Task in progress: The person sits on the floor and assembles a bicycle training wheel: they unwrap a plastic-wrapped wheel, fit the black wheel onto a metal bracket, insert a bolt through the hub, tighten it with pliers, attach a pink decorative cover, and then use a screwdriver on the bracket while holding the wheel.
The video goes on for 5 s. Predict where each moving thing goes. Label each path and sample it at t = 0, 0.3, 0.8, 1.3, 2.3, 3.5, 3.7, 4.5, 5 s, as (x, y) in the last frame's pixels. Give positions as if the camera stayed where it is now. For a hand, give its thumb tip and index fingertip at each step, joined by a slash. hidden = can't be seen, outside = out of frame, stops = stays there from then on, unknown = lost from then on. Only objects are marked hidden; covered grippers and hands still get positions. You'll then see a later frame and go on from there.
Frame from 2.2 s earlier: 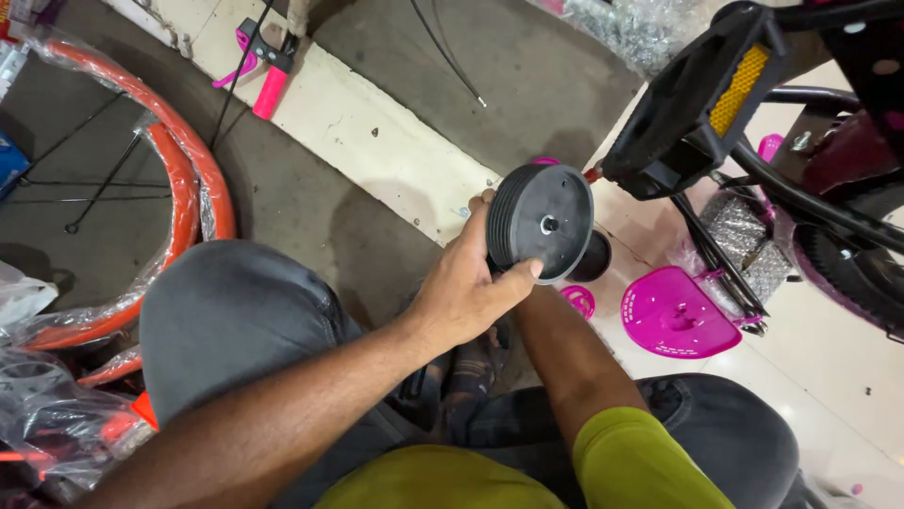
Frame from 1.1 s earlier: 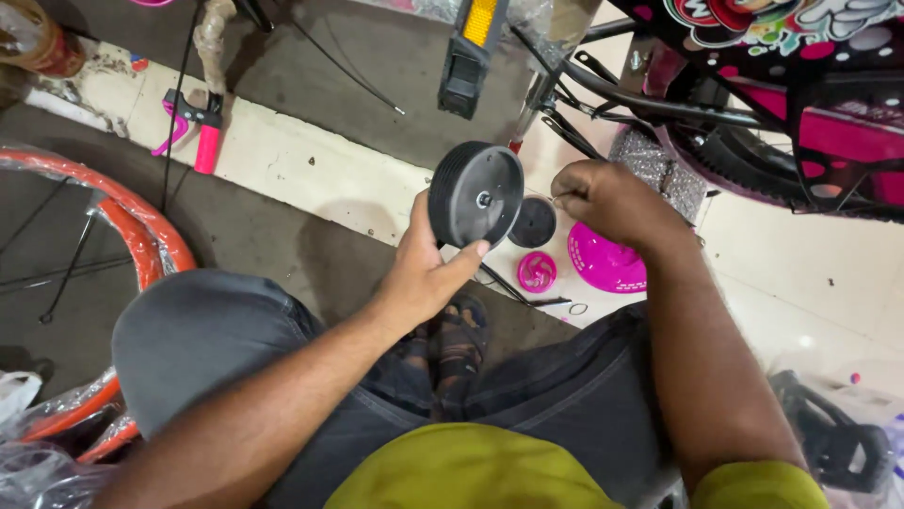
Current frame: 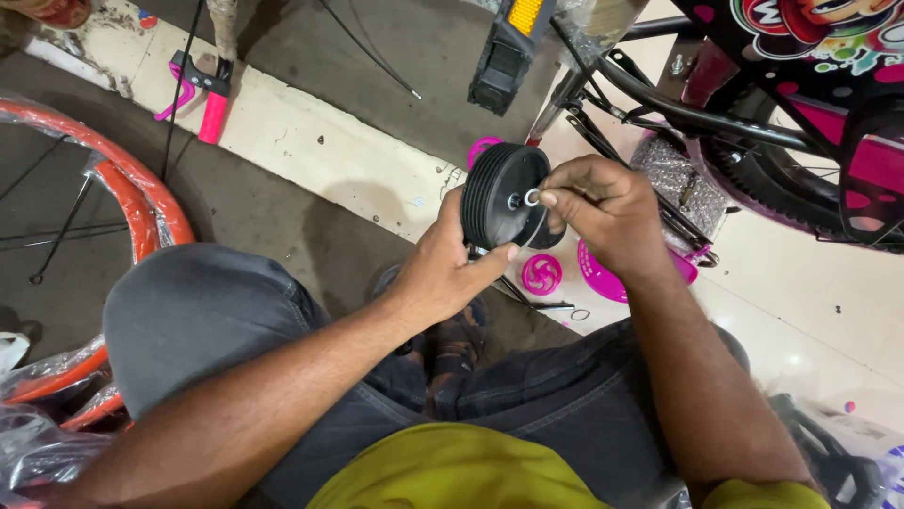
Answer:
black training wheel with metal bracket: (506, 198) (506, 199) (506, 196) (507, 197) (505, 196) (400, 129) (422, 152) (462, 171) (480, 182)
small silver washer: (533, 198) (536, 199) (534, 196) (522, 202) (515, 202) (409, 130) (432, 153) (470, 172) (487, 184)
left hand: (511, 252)/(484, 188) (512, 253)/(483, 188) (511, 252)/(483, 186) (511, 250)/(486, 191) (513, 250)/(486, 194) (428, 177)/(395, 138) (442, 197)/(411, 161) (479, 215)/(442, 175) (493, 222)/(458, 183)
right hand: (548, 196)/(548, 187) (550, 197)/(552, 190) (550, 194)/(552, 187) (534, 202)/(537, 199) (522, 219)/(522, 195) (422, 190)/(416, 174) (407, 190)/(398, 173) (524, 214)/(515, 192) (552, 200)/(549, 194)

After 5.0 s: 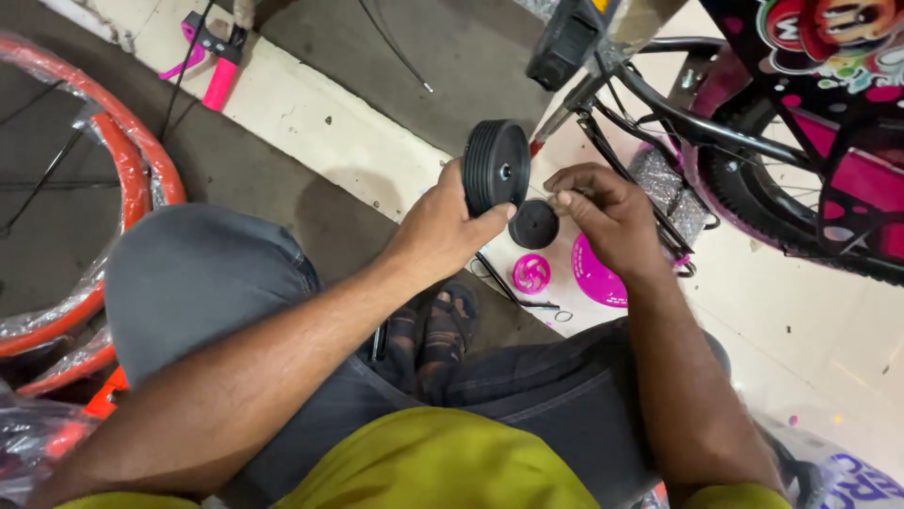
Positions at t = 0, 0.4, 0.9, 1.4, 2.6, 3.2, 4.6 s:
black training wheel with metal bracket: (497, 170) (500, 174) (508, 185) (507, 189) (507, 193) (505, 194) (489, 179)
small silver washer: (504, 173) (508, 177) (516, 188) (515, 193) (517, 197) hidden (490, 180)
thin metal cotter pin: (551, 197) (548, 176) (545, 175) (537, 182) (522, 195) hidden hidden
left hand: (508, 210)/(473, 169) (509, 216)/(479, 177) (517, 229)/(488, 196) (517, 233)/(485, 194) (517, 238)/(487, 205) (517, 236)/(486, 205) (475, 178)/(482, 177)
right hand: (563, 195)/(560, 189) (560, 177)/(557, 169) (550, 176)/(549, 172) (544, 182)/(545, 177) (525, 196)/(525, 185) (519, 201)/(517, 190) (585, 180)/(570, 171)

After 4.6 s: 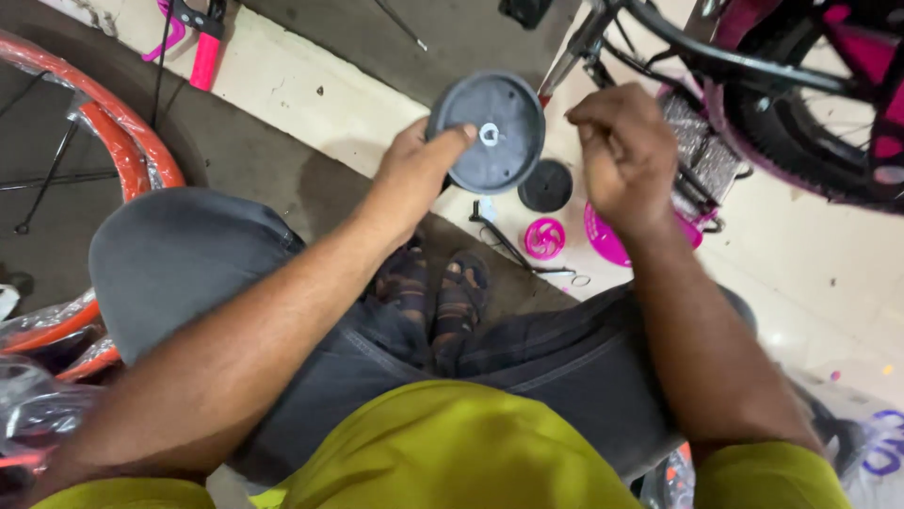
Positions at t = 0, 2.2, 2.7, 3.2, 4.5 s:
black training wheel with metal bracket: (487, 133) hidden (519, 81) (536, 129) (482, 89)
small silver washer: (489, 134) hidden hidden (533, 132) (483, 97)
thin metal cotter pin: hidden hidden hidden (546, 137) (496, 100)
red pliers with blue handles: hidden (518, 393) hidden hidden (549, 216)
right hand: (592, 128)/(575, 118) (533, 388)/(546, 400) (629, 395)/(644, 391) unknown

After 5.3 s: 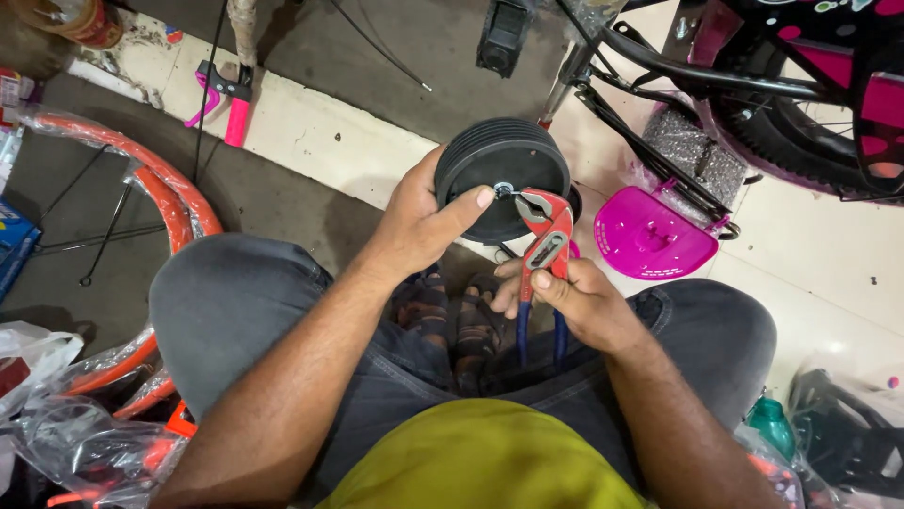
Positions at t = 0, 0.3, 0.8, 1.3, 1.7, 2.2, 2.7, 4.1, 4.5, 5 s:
black training wheel with metal bracket: (501, 181) (499, 180) (498, 166) (467, 157) (459, 151) (477, 171) (492, 171) (450, 116) (483, 150) (498, 163)
small silver washer: (503, 189) (499, 190) (499, 176) (472, 167) (465, 165) (479, 186) (494, 186) (451, 125) (486, 161) (501, 174)
thin metal cotter pin: (514, 192) (512, 193) (512, 176) (485, 167) (478, 164) (492, 188) (506, 189) (464, 124) (497, 162) (509, 173)
red pliers with blue handles: (545, 254) (541, 253) (515, 264) (565, 224) (554, 241) (558, 240) (559, 243) (518, 270) (562, 227) (572, 231)
left hand: (486, 194)/(489, 152) (484, 193)/(485, 152) (485, 188)/(477, 143) (457, 180)/(447, 131) (450, 178)/(429, 139) (462, 197)/(452, 152) (479, 198)/(474, 152) (424, 138)/(420, 97) (467, 164)/(465, 118) (487, 177)/(473, 150)
right hand: (537, 274)/(503, 273) (534, 274)/(504, 277) (504, 290)/(488, 301) (546, 293)/(527, 283) (551, 306)/(545, 301) (553, 297)/(535, 288) (543, 291)/(529, 289) (500, 318)/(487, 311) (555, 278)/(550, 264) (570, 278)/(572, 260)

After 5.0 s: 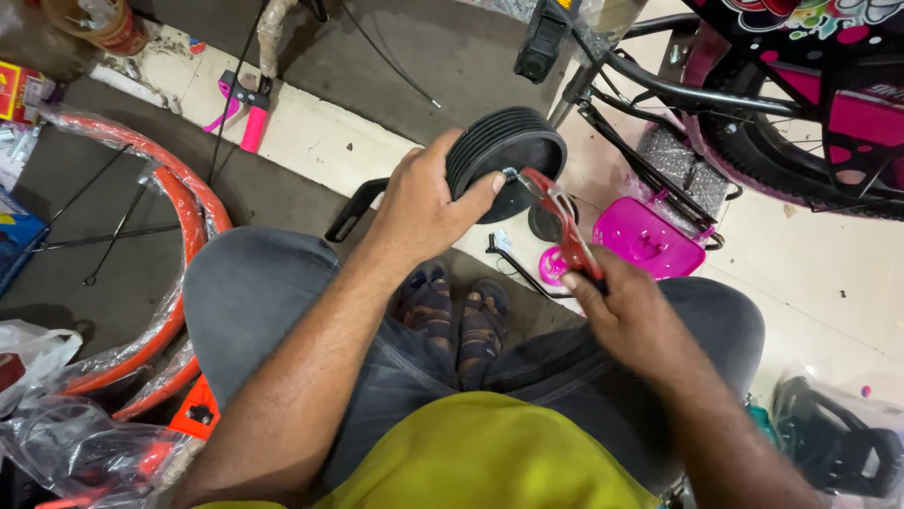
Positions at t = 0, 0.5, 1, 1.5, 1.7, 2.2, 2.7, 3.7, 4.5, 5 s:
black training wheel with metal bracket: (506, 165) (516, 181) (498, 147) (490, 147) (505, 150) (522, 159) (519, 153) (411, 145) (465, 175) (482, 239)
small silver washer: (508, 175) (519, 186) (499, 151) (492, 150) (508, 155) (523, 165) (524, 159) (412, 147) (464, 175) (482, 242)
red pliers with blue handles: (569, 233) (601, 193) (634, 190) (576, 225) (578, 221) (564, 227) (562, 220) (471, 276) (495, 290) (495, 290)
round pink wheel cover: (555, 266) (555, 266) (555, 266) (555, 266) (555, 266) (555, 266) (555, 266) (555, 266) (534, 252) (541, 201)
left hand: (497, 177)/(483, 154) (506, 189)/(504, 163) (457, 151)/(475, 121) (441, 146)/(468, 125) (463, 156)/(480, 128) (475, 173)/(491, 132) (496, 196)/(492, 141) (361, 155)/(388, 131) (401, 173)/(446, 157) (416, 244)/(459, 215)
right hand: (568, 276)/(569, 261) (616, 242)/(616, 211) (600, 224)/(593, 213) (561, 247)/(559, 246) (571, 237)/(549, 233) (562, 239)/(528, 248) (557, 235)/(529, 242) (472, 280)/(482, 283) (529, 271)/(565, 248) (544, 192)/(543, 171)

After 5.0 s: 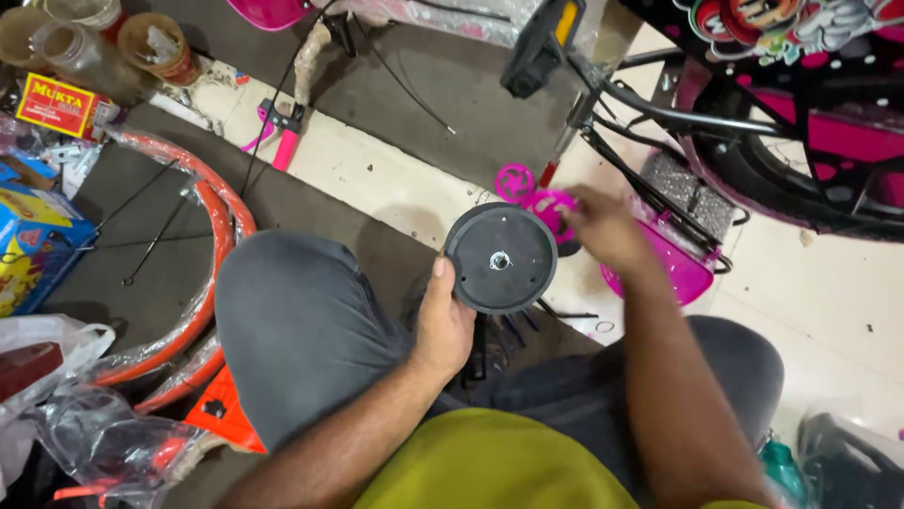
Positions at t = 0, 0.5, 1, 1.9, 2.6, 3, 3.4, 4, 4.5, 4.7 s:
black training wheel with metal bracket: (500, 259) (506, 263) (512, 269) (524, 279) (519, 274) (518, 271) (513, 270) (519, 267) (523, 275) (524, 275)
small silver washer: (500, 262) (505, 263) (512, 271) hidden (519, 274) (518, 271) (513, 270) (519, 267) hidden hidden
round pink wheel cover: (552, 216) (632, 296) (601, 320) (508, 299) (609, 297) (653, 289) (639, 293) (552, 303) (509, 304) (503, 308)
left hand: (439, 259)/(480, 237) (443, 261)/(487, 243) (452, 268)/(488, 242) (485, 269)/(511, 265) (479, 263)/(502, 260) (464, 259)/(497, 248) (461, 260)/(497, 249) (466, 257)/(497, 244) (480, 266)/(509, 261) (482, 267)/(508, 258)
right hand: (562, 222)/(561, 203) (661, 288)/(660, 257) (644, 314)/(626, 292) (548, 289)/(542, 268) (635, 306)/(590, 261) (681, 296)/(624, 264) (669, 297)/(616, 256) (552, 307)/(560, 262) (529, 303)/(535, 271) (527, 306)/(532, 275)

